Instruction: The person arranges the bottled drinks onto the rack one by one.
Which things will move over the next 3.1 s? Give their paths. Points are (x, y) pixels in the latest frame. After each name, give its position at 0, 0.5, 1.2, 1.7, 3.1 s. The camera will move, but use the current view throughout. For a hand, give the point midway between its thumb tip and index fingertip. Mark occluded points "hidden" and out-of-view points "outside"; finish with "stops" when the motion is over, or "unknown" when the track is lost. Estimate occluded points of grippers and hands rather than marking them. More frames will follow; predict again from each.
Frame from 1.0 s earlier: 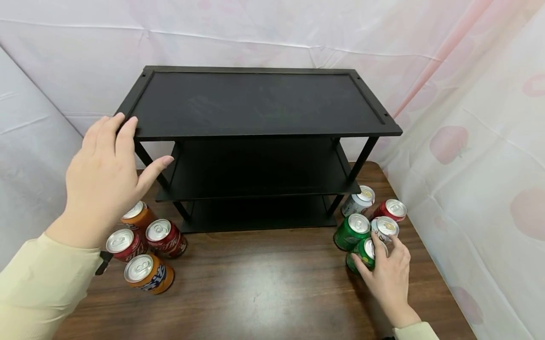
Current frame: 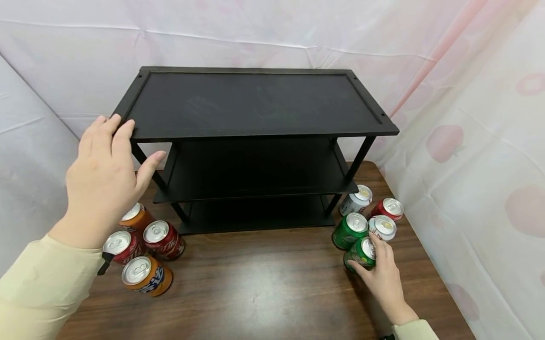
green Sprite can: (360, 254) (362, 255) (366, 253) (371, 250) (377, 232)
right hand: (361, 250) (362, 251) (367, 249) (373, 245) (379, 225)

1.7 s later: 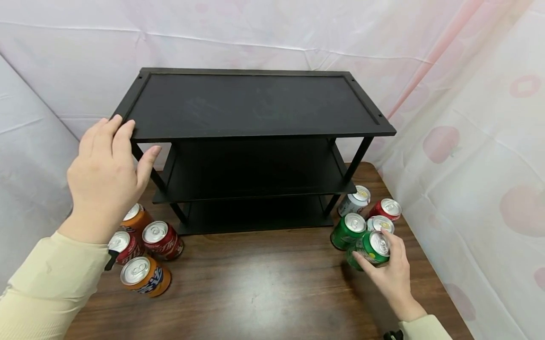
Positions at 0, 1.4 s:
green Sprite can: (370, 249) (375, 232)
right hand: (371, 244) (376, 225)

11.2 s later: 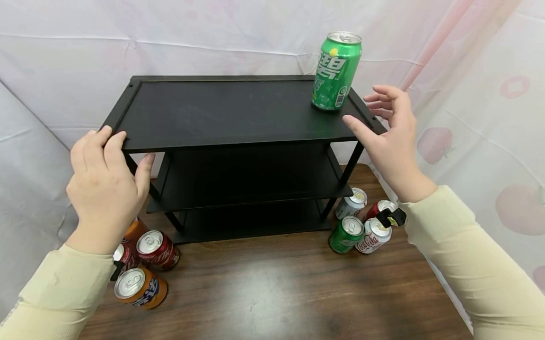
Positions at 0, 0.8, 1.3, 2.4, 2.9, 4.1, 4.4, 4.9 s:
right hand: (361, 100) (362, 131) (360, 148) (353, 184) (353, 197) (348, 209) (347, 212) (344, 217)

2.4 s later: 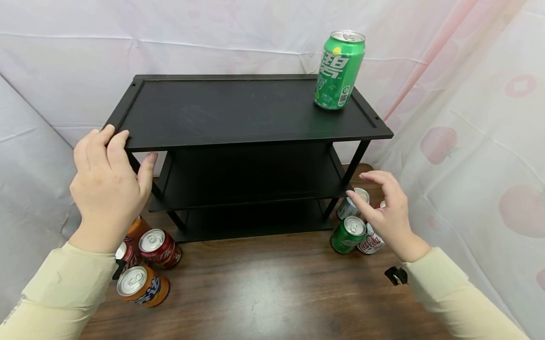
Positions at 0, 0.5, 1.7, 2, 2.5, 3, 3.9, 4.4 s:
right hand: (355, 184) (356, 197) (350, 210) (349, 212) (347, 217) (342, 222) (341, 235) (343, 236)

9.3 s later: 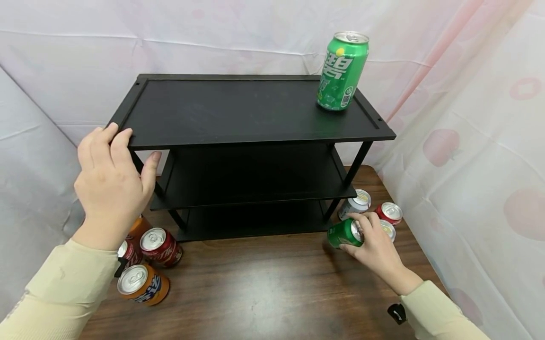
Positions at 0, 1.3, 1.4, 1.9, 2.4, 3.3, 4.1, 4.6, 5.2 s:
green Sprite can: (345, 233) (348, 224) (349, 224) (351, 218) (351, 215) (351, 207) (353, 194) (353, 185) (350, 168)
right hand: (346, 233) (347, 223) (347, 222) (349, 215) (348, 210) (347, 201) (353, 186) (352, 175) (348, 155)

